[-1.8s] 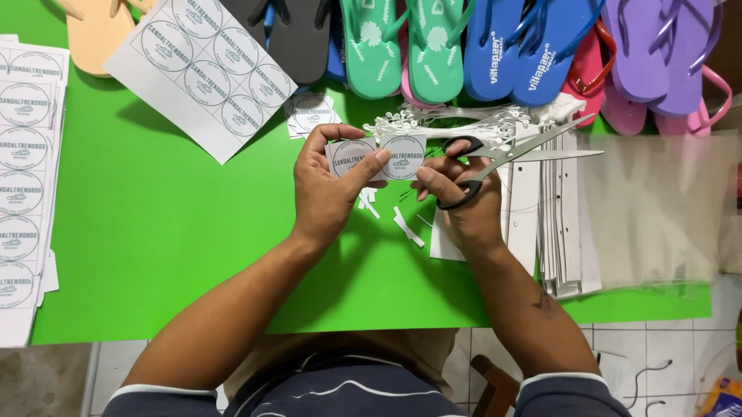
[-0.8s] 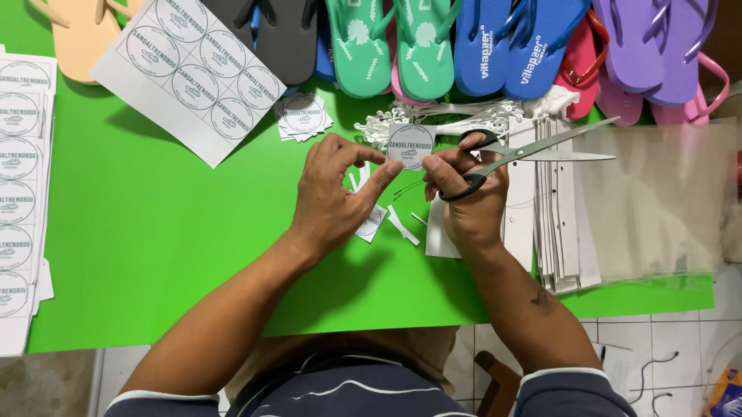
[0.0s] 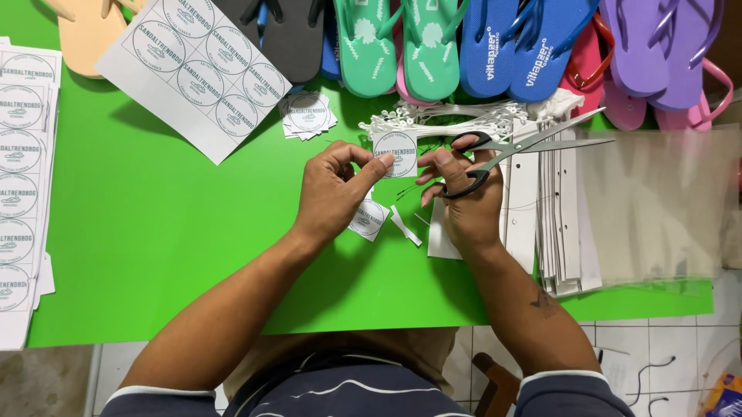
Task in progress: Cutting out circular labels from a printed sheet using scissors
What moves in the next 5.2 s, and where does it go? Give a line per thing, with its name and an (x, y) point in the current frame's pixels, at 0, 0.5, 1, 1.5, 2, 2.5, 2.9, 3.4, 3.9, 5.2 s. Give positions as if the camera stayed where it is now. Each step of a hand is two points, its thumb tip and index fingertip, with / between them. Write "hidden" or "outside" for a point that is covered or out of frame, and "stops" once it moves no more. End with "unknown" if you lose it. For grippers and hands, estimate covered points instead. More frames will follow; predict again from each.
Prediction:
black-handled scissors: (510, 149) (501, 154) (494, 153) (491, 148) (480, 153) (472, 154) (476, 152) (478, 153) (475, 154) (475, 162)
square paper label with round logo: (395, 153) (397, 152) (394, 154) (325, 94) (316, 108) (305, 111) stops
square paper label with round logo: (368, 219) (368, 219) (368, 219) (368, 219) (368, 219) (368, 219) (368, 219) (362, 216) (364, 208) (365, 175)
left hand: (392, 159)/(383, 170) (357, 132)/(382, 162) (393, 153)/(386, 157) (313, 93)/(309, 112) (308, 92)/(296, 117) (306, 108)/(284, 96) (379, 182)/(365, 168) (368, 230)/(367, 200) (375, 233)/(369, 192) (393, 184)/(386, 170)
right hand: (443, 149)/(457, 143) (422, 166)/(447, 149) (416, 167)/(444, 149) (420, 161)/(442, 149) (412, 169)/(435, 155) (406, 173)/(427, 159) (410, 167)/(435, 155) (410, 166)/(437, 152) (410, 166)/(436, 152) (404, 184)/(428, 156)

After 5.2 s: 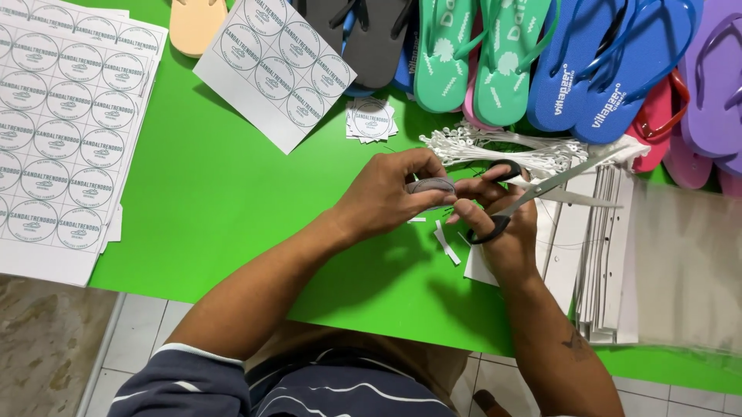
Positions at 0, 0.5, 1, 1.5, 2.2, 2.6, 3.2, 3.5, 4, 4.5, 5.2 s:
black-handled scissors: (534, 191) (560, 185) (552, 188) (578, 186) (544, 189) (548, 188) (554, 191) (554, 192) (553, 191) (471, 187) (446, 193)
square paper label with round logo: (430, 185) (459, 173) (463, 167) (466, 182) (454, 175) (451, 189) (457, 172) (456, 174) (454, 171) (424, 126) (429, 136)
left hand: (450, 199)/(445, 184) (452, 159)/(443, 185) (447, 169)/(438, 170) (451, 178)/(443, 179) (441, 168)/(436, 166) (449, 178)/(447, 172) (451, 185)/(443, 185) (452, 184)/(444, 186) (453, 177)/(444, 179) (429, 132)/(419, 138) (432, 137)/(422, 146)
right hand: (459, 200)/(486, 177) (480, 181)/(509, 171) (476, 184)/(504, 174) (506, 176)/(519, 169) (462, 192)/(492, 176) (472, 185)/(501, 171) (475, 185)/(503, 173) (476, 185)/(505, 173) (478, 183)/(499, 174) (449, 219)/(424, 208) (426, 231)/(427, 247)

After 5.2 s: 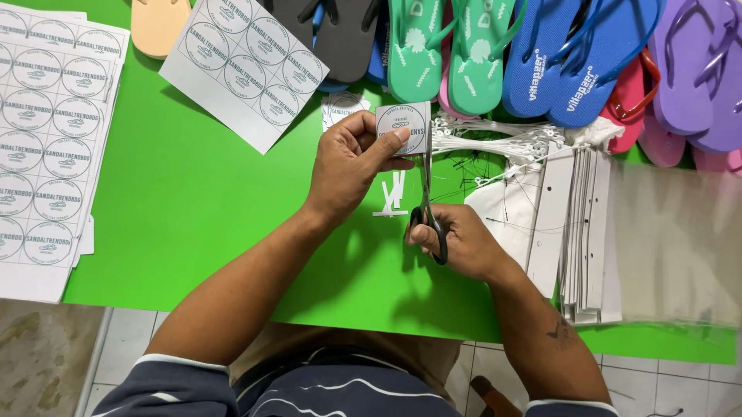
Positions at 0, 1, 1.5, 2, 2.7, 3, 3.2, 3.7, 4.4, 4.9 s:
square paper label with round logo: (403, 129) (405, 131) (405, 130) (403, 131) (396, 134) (394, 136) (394, 136) (394, 135) (393, 138) (395, 143)

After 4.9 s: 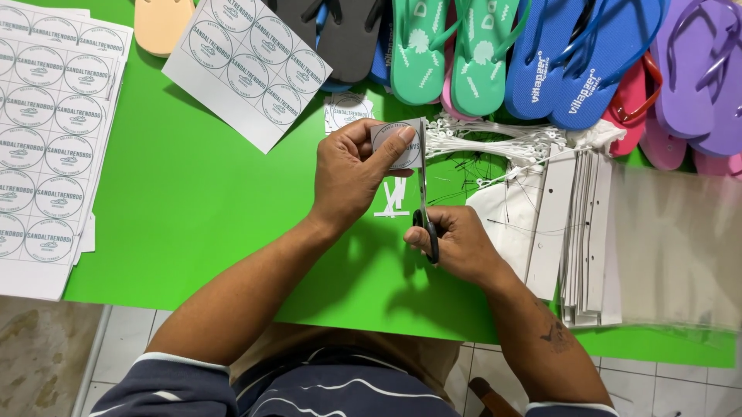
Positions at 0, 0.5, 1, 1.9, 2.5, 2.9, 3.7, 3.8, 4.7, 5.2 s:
black-handled scissors: (423, 188) (423, 187) (424, 187) (533, 181) (521, 185) (508, 179) (428, 191) stops
square paper label with round logo: (398, 144) (397, 145) (399, 146) (419, 180) (425, 175) (419, 158) (398, 135) (398, 135) (405, 144) (405, 144)
left hand: (410, 131)/(405, 138) (410, 131)/(406, 136) (413, 135)/(408, 139) (435, 174)/(429, 172) (436, 175)/(428, 139) (431, 157)/(417, 164) (409, 128)/(402, 138) (407, 130)/(400, 140) (418, 134)/(408, 146) (417, 133)/(407, 147)
right hand: (402, 229)/(414, 244) (403, 228)/(416, 245) (404, 228)/(417, 243) (455, 184)/(476, 173) (443, 188)/(476, 173) (452, 194)/(453, 181) (405, 229)/(410, 242) (406, 229)/(410, 242) (408, 223)/(413, 243) (407, 221)/(415, 242)

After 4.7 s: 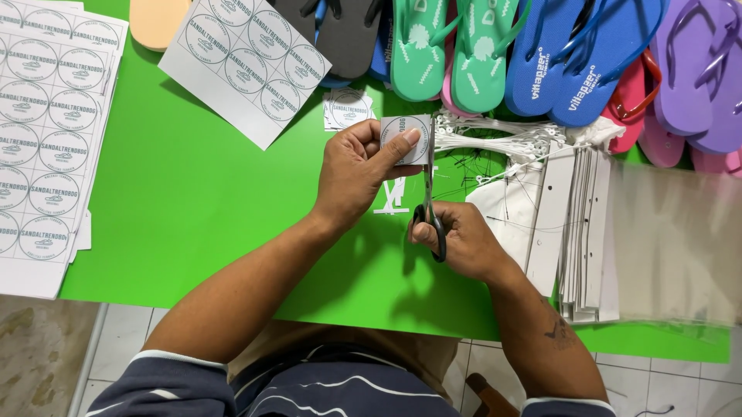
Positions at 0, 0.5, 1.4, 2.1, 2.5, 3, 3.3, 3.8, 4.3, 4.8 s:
black-handled scissors: (429, 184) (429, 183) (428, 181) (478, 167) (520, 176) (520, 181) (444, 182) (430, 190) stops
square paper label with round logo: (406, 140) (405, 140) (403, 139) (408, 142) (425, 177) (422, 154) (407, 134) stops
left hand: (419, 131)/(408, 143) (418, 130)/(408, 144) (414, 130)/(406, 142) (423, 134)/(412, 146) (439, 180)/(428, 175) (436, 160)/(427, 160) (419, 139)/(409, 143) stops
right hand: (408, 220)/(413, 240) (408, 218)/(415, 239) (405, 219)/(414, 240) (452, 198)/(434, 204) (450, 180)/(486, 168) (452, 183)/(463, 174) (424, 216)/(409, 228) (412, 230)/(410, 247) stops

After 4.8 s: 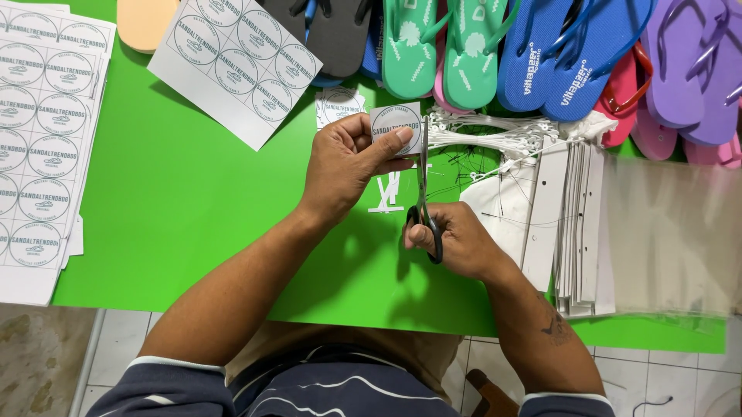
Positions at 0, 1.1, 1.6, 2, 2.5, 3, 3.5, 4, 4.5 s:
black-handled scissors: (423, 185) (421, 185) (421, 183) (421, 182) (489, 170) (528, 170) (463, 167) (424, 191) (432, 184)
square paper label with round logo: (395, 129) (394, 127) (394, 126) (394, 126) (401, 132) (423, 153) (409, 147) (393, 142) (406, 158)
left hand: (408, 132)/(398, 140) (406, 130)/(396, 139) (407, 127)/(396, 137) (407, 127)/(396, 136) (419, 134)/(407, 140) (432, 161)/(421, 163) (415, 136)/(407, 138) (401, 125)/(390, 132) (414, 147)/(401, 151)
right hand: (404, 223)/(405, 245) (404, 224)/(405, 246) (403, 224)/(408, 247) (399, 223)/(408, 246) (473, 202)/(428, 203) (446, 180)/(450, 174) (446, 202)/(422, 215) (417, 239)/(405, 248) (421, 228)/(410, 240)

